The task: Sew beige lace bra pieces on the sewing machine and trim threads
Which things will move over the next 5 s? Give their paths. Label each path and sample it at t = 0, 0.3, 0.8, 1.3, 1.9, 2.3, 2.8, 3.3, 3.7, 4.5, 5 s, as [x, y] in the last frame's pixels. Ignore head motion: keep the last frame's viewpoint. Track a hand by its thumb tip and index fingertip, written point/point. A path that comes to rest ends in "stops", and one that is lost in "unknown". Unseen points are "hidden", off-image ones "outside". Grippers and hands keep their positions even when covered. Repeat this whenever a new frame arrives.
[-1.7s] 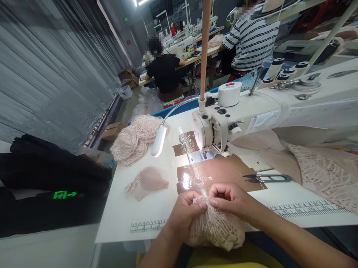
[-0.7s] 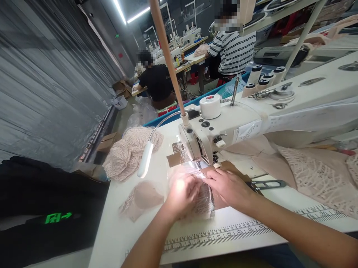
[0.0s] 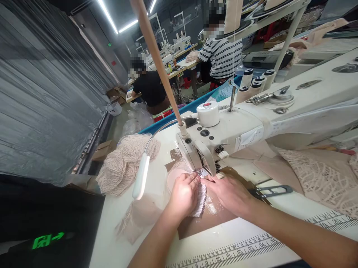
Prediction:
beige lace bra cup with mesh lining: [189, 191] [189, 189] [186, 184] [168, 198] [168, 198] [159, 197] [144, 203] stops
beige lace bra cup with mesh lining: [138, 217] [138, 217] [138, 217] [137, 227] outside outside outside outside outside outside outside
left hand: [198, 185]/[203, 178] [196, 183]/[202, 178] [196, 184]/[195, 171] [132, 212]/[134, 209] [155, 254]/[165, 260] [168, 219]/[166, 207] outside/[195, 266] outside outside outside/[162, 250] outside
right hand: [217, 184]/[202, 180] [219, 185]/[204, 182] [217, 184]/[203, 181] [212, 188]/[203, 184] outside/[179, 262] unknown

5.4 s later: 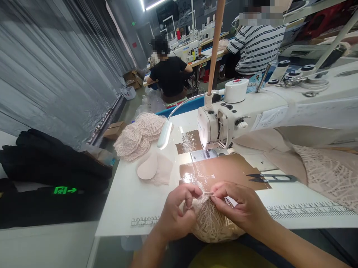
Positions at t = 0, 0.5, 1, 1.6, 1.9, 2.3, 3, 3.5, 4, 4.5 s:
beige lace bra cup with mesh lining: [214, 220] [217, 219] [218, 220] [218, 221] [216, 213] [214, 197] [215, 224] [222, 222] [174, 174] [197, 168]
left hand: [196, 209]/[188, 209] [201, 207]/[199, 210] [203, 205]/[197, 206] [208, 199]/[203, 204] [189, 199]/[209, 196] [192, 198]/[199, 193] [211, 213]/[207, 208] [215, 201]/[212, 209] [167, 161]/[166, 169] [228, 175]/[224, 180]
right hand: [214, 196]/[220, 206] [212, 193]/[217, 203] [214, 195]/[218, 204] [209, 197]/[209, 196] [223, 178]/[223, 184] [227, 170]/[226, 174] [209, 203]/[216, 212] [217, 196]/[221, 205] [233, 172]/[230, 175] [223, 167]/[217, 173]

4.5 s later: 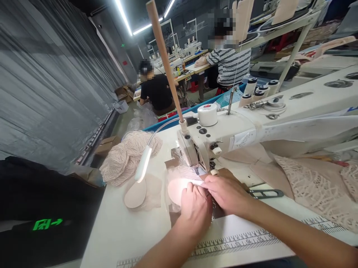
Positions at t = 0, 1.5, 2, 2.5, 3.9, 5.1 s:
beige lace bra cup with mesh lining: [186, 190] [179, 176] [174, 182] [193, 220] [198, 215] [206, 225]
left hand: [216, 197]/[213, 202] [194, 179]/[195, 171] [186, 192]/[193, 184] [185, 192]/[192, 183] [194, 186]/[198, 180] [193, 205]/[192, 208]
right hand: [211, 187]/[206, 194] outside unknown

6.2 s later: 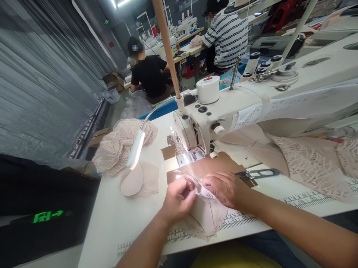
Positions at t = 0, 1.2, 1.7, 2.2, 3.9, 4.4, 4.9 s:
beige lace bra cup with mesh lining: [206, 206] [199, 200] [199, 198] [199, 200] [186, 182] [185, 181] [184, 180]
left hand: [194, 191]/[191, 194] [194, 191]/[199, 173] [195, 194]/[200, 187] [195, 180]/[201, 176] [191, 179]/[191, 183] [193, 190]/[204, 184] [197, 190]/[205, 184]

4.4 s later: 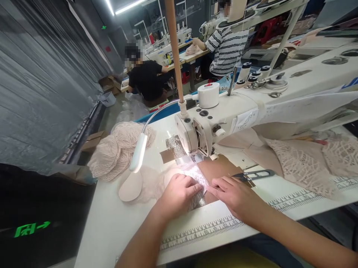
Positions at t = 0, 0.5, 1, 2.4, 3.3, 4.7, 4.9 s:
beige lace bra cup with mesh lining: [186, 184] [185, 183] [183, 182] [175, 165] [168, 163] [188, 188] [186, 184]
left hand: [194, 193]/[204, 187] [197, 193]/[205, 187] [195, 191]/[205, 181] [192, 174]/[198, 169] [185, 166]/[192, 160] [192, 179]/[197, 169] [189, 175]/[194, 166]
right hand: [228, 195]/[207, 189] [226, 193]/[208, 190] [226, 190]/[209, 188] [211, 172]/[200, 172] [208, 169]/[195, 167] [207, 171]/[199, 173] [208, 170]/[198, 171]

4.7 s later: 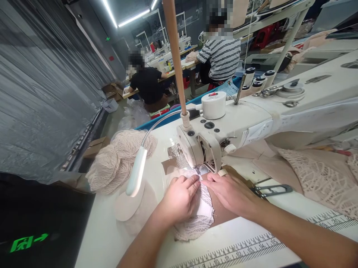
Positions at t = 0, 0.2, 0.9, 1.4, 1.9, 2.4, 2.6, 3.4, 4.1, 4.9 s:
beige lace bra cup with mesh lining: [193, 205] [191, 199] [190, 194] [186, 186] [182, 181] [181, 179] [181, 179] [178, 176] stops
left hand: [197, 194]/[202, 182] [194, 190]/[199, 179] [202, 196]/[203, 180] [197, 189]/[203, 178] [197, 185]/[200, 174] [195, 189]/[198, 180] [195, 188]/[200, 182] [200, 186]/[203, 178] [197, 188]/[202, 181] [201, 187]/[203, 177]

